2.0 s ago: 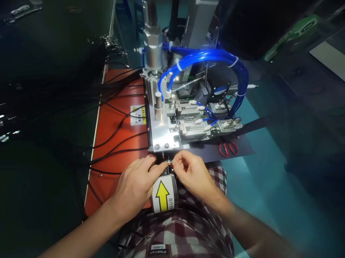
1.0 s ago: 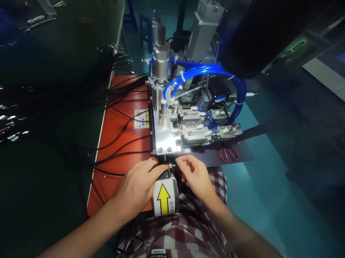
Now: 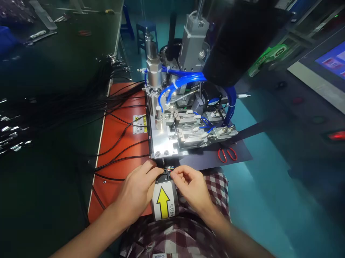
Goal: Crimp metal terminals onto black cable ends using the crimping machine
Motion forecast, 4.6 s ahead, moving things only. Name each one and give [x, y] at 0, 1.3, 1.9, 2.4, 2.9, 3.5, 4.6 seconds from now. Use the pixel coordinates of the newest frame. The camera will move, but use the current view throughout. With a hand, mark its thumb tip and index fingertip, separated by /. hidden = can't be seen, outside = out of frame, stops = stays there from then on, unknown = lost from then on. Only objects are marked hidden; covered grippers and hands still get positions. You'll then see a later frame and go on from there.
black cable with stripped end: [99, 199] [99, 199] [99, 199] [99, 199] [99, 199] [93, 192] [108, 193]
left hand: [156, 174]/[165, 173] [154, 178]/[166, 171] [158, 180]/[168, 171] [131, 199]/[137, 178] [132, 196]/[138, 174] [124, 230]/[128, 238] [178, 190]/[174, 196]
right hand: [173, 173]/[174, 179] [171, 163]/[173, 172] [171, 163]/[173, 170] [171, 166]/[173, 173] [191, 164]/[185, 171] [197, 175]/[193, 182] [181, 188]/[182, 194]

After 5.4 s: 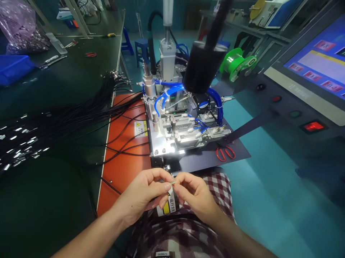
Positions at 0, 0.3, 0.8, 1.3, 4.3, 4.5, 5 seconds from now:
left hand: [174, 183]/[173, 185] [175, 180]/[174, 182] [178, 187]/[175, 190] [176, 187]/[178, 191] [175, 199]/[172, 200] [175, 194]/[174, 200] [172, 187]/[174, 192]
right hand: [172, 185]/[177, 192] [171, 183]/[174, 191] [179, 179]/[181, 184] [182, 180]/[185, 189] [172, 184]/[174, 188] [173, 185]/[175, 190] [178, 179]/[183, 184]

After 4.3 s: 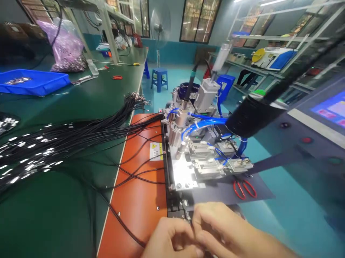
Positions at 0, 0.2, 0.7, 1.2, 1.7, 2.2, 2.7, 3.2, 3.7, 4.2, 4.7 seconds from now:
black cable with stripped end: [125, 227] [130, 228] [135, 229] [137, 223] [139, 221] [139, 223] [139, 224] [138, 222] [136, 222] [134, 225] [133, 226]
left hand: [203, 256]/[198, 257] [204, 250]/outside [201, 237]/[202, 244] [200, 238]/[203, 244] [198, 240]/[203, 246] [202, 239]/[207, 244] [201, 237]/[205, 248] [198, 235]/[199, 246] [202, 230]/[202, 230] [201, 227]/[196, 232] [199, 228]/[193, 232]
right hand: [201, 233]/[204, 241] [202, 235]/[206, 243] [209, 227]/[216, 236] [210, 224]/[218, 235] [212, 239]/[212, 238] [208, 229]/[212, 237] [214, 235]/[213, 234] [204, 219]/[208, 229] [200, 233]/[205, 241] [203, 235]/[203, 233] [200, 230]/[201, 235]

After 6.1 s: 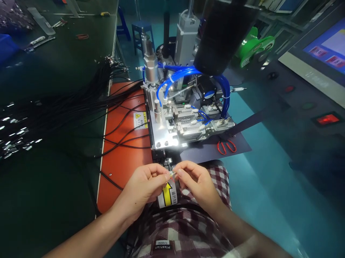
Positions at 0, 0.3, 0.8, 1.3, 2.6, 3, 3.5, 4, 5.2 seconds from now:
black cable with stripped end: [112, 181] [112, 182] [115, 175] [119, 165] [120, 161] stops
left hand: [172, 174]/[168, 181] [173, 176]/[168, 181] [174, 174]/[173, 176] [161, 165]/[169, 163] [159, 168]/[170, 159] stops
right hand: [175, 171]/[174, 174] [174, 172]/[173, 175] [177, 170]/[179, 179] [175, 157]/[178, 164] [173, 156]/[176, 163] stops

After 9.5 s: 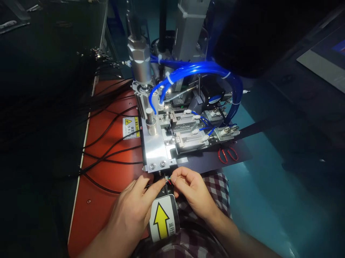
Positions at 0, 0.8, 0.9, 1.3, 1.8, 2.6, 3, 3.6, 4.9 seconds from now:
black cable with stripped end: [101, 187] [101, 188] [101, 187] [101, 188] [101, 188] [100, 188] [100, 188] [90, 209] [85, 223]
left hand: [149, 192]/[164, 181] [150, 192]/[166, 180] [151, 192]/[166, 181] [152, 193]/[165, 180] [152, 191]/[166, 180] [152, 194]/[165, 179] [152, 191]/[164, 181] [170, 207]/[173, 195] [175, 210]/[171, 213]
right hand: [170, 177]/[172, 182] [170, 176]/[173, 182] [171, 176]/[174, 182] [172, 177]/[174, 184] [172, 177]/[174, 183] [174, 179]/[176, 183] [172, 173]/[172, 182] [175, 196]/[178, 205] [178, 205]/[178, 207]

